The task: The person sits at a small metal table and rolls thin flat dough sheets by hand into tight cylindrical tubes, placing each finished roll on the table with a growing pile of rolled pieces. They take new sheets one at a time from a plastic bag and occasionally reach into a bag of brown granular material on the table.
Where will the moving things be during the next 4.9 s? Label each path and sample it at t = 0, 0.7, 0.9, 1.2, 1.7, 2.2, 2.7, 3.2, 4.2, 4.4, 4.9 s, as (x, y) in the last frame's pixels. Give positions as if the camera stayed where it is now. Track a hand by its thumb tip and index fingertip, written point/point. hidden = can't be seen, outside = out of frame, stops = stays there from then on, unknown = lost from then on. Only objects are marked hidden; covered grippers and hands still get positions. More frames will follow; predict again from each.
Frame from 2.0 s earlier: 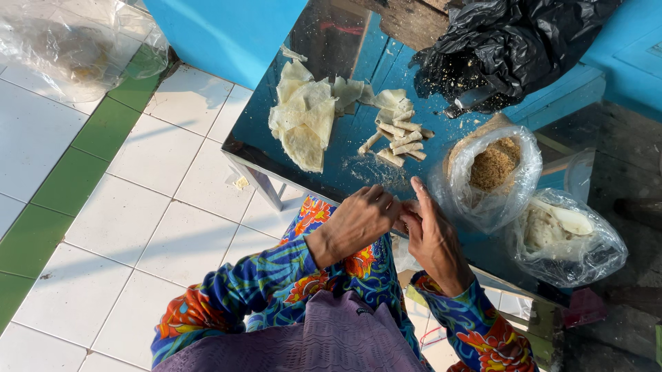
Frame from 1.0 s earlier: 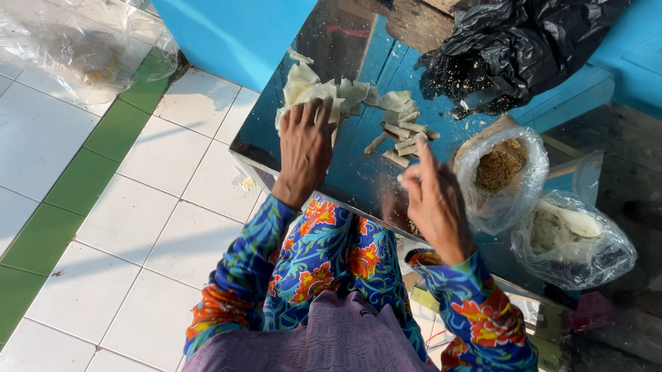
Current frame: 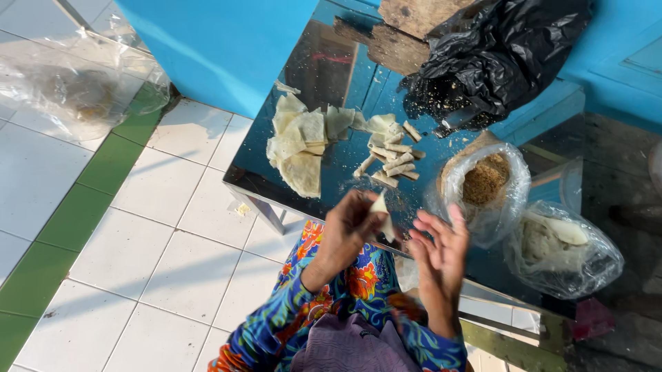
thin dough wrapper: (382, 215) (399, 227) (400, 230) (395, 232) (388, 221) (393, 223) stops
left hand: (381, 214)/(379, 202) (386, 226)/(385, 221) (384, 226)/(386, 222) (384, 226)/(385, 216) (362, 218)/(372, 192) (383, 249)/(386, 228) (376, 249)/(384, 230) (378, 250)/(386, 229) (372, 238)/(377, 226) (374, 235)/(375, 226) (379, 239)/(375, 215)
right hand: (414, 239)/(453, 206) (405, 230)/(432, 198) (404, 239)/(440, 192) (398, 240)/(431, 195) (401, 228)/(427, 184) (419, 234)/(389, 201) (523, 261)/(509, 225) (524, 257)/(512, 236) (436, 227)/(412, 210) (494, 195)/(483, 170) (482, 191)/(488, 166)

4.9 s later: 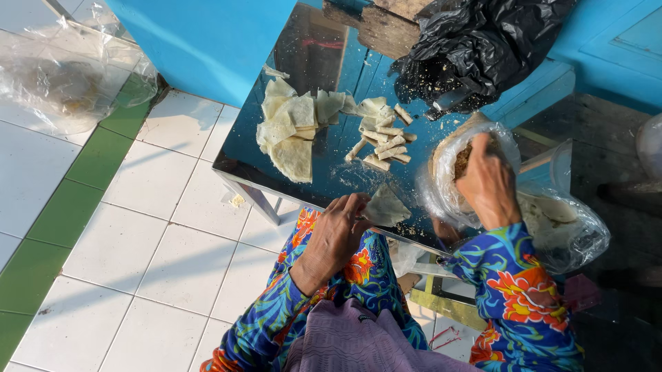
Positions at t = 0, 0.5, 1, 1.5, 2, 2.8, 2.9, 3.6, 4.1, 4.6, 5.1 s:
left hand: (373, 223)/(368, 200) (366, 213)/(367, 206) (369, 212)/(363, 201) (372, 212)/(365, 194) (366, 209)/(363, 196) (382, 225)/(380, 208) (381, 227)/(383, 211) (375, 221)/(384, 205) (375, 227)/(382, 208) (376, 205)/(379, 201) (372, 211)/(376, 197)
right hand: (475, 174)/(480, 150) (388, 208)/(386, 191) (406, 222)/(404, 193) (399, 223)/(400, 201) (393, 213)/(391, 186) (408, 216)/(418, 181) (411, 214)/(420, 180) (396, 224)/(398, 187) (396, 214)/(394, 183) (400, 201)/(396, 160) (395, 206)/(397, 175)

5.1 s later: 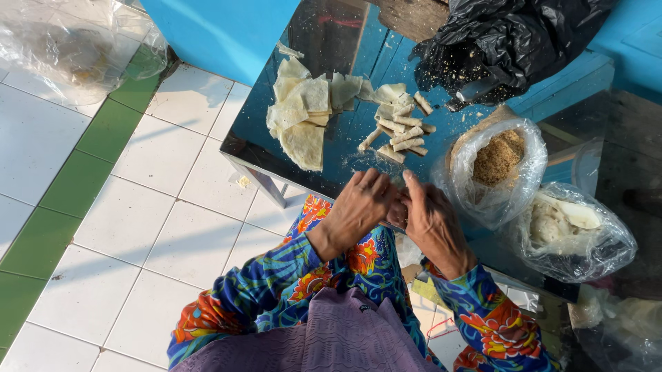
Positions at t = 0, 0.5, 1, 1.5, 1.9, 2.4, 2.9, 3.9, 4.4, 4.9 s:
thin dough wrapper: (399, 189) (396, 183) (393, 177) (397, 120) stops
thin dough wrapper: hidden hidden hidden (303, 111) (377, 182) (404, 204) (400, 191) (406, 209) (374, 180) (385, 191)
left hand: (382, 203)/(387, 189) (380, 210)/(389, 185) (319, 127)/(312, 100) (287, 104)/(290, 100) (367, 159)/(374, 175) (398, 196)/(398, 193) (393, 197)/(401, 188) (382, 188)/(383, 192) (386, 205)/(389, 185) (371, 226)/(381, 203)
right hand: (406, 199)/(410, 168) (416, 213)/(413, 174) (403, 189)/(404, 144) (411, 151)/(419, 99) (398, 192)/(430, 142) (421, 195)/(443, 156) (432, 191)/(458, 158) (429, 202)/(447, 165) (437, 197)/(463, 166) (566, 272)/(554, 235)

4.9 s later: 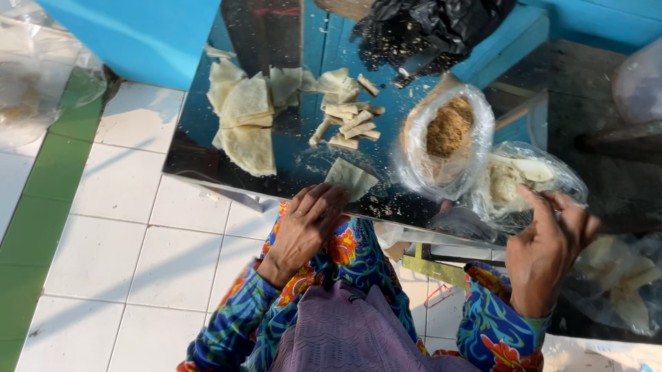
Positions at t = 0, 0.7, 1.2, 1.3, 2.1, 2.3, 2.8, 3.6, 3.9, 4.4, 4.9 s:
left hand: (343, 218)/(349, 192) (336, 218)/(342, 196) (328, 219)/(346, 198) (327, 220)/(347, 199) (331, 215)/(343, 197) (330, 213)/(340, 198) (330, 213)/(336, 201) (332, 214)/(339, 199) (341, 208)/(338, 195) (337, 218)/(347, 194) (343, 211)/(353, 188)
right hand: (534, 225)/(517, 192) (510, 203)/(500, 188) (482, 204)/(458, 183) (429, 201)/(396, 183) (381, 189)/(362, 165) (375, 204)/(350, 188) (436, 129)/(444, 108) (359, 191)/(354, 175) (375, 200)/(373, 177) (380, 200)/(361, 185) (367, 201)/(358, 163)

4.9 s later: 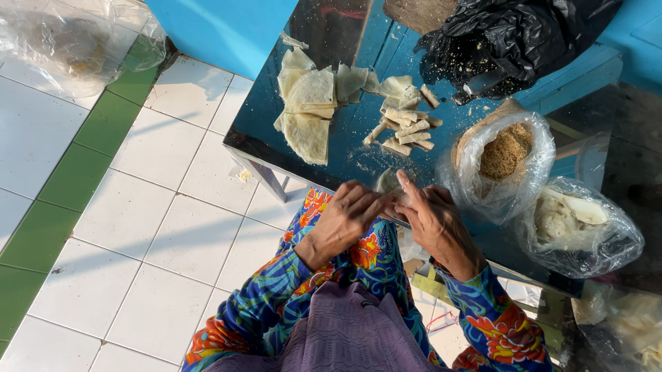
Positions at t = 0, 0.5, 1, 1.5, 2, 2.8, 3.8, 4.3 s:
thin dough wrapper: (389, 187) (391, 184) (395, 187) (396, 187) (393, 185) (393, 177) (387, 170) hidden
left hand: (375, 214)/(390, 194) (377, 215)/(385, 196) (377, 203)/(387, 190) (381, 199)/(390, 191) (379, 199)/(389, 188) (377, 194)/(380, 183) (326, 137)/(333, 105) (322, 100)/(323, 95)
right hand: (400, 210)/(401, 171) (400, 206)/(403, 167) (411, 200)/(427, 159) (397, 200)/(402, 162) (399, 202)/(397, 162) (401, 193)/(399, 153) (392, 183)/(400, 133) (419, 115)/(422, 71)

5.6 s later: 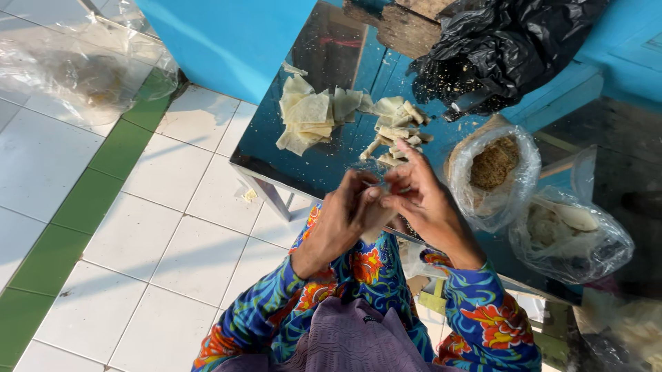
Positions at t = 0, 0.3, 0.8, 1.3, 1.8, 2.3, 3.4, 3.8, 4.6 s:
small stack of dough sheets: (376, 214) (429, 194) (378, 192) (392, 197) (384, 197) (385, 191) (392, 194) (349, 175) (323, 168)
single pale dough sheet: hidden hidden hidden hidden hidden hidden (402, 189) (473, 182) (399, 217)
left hand: (371, 192)/(372, 181) (327, 195)/(327, 190) (367, 203)/(373, 189) (383, 219)/(383, 183) (374, 213)/(371, 181) (386, 209)/(372, 179) (379, 204)/(375, 184) (335, 182)/(331, 162) (375, 237)/(390, 228)
right hand: (387, 203)/(402, 144) (432, 191)/(439, 145) (393, 189)/(405, 148) (449, 201)/(468, 161) (400, 206)/(405, 166) (398, 206)/(408, 161) (415, 194)/(443, 156) (479, 195)/(524, 163) (546, 253)/(540, 229)

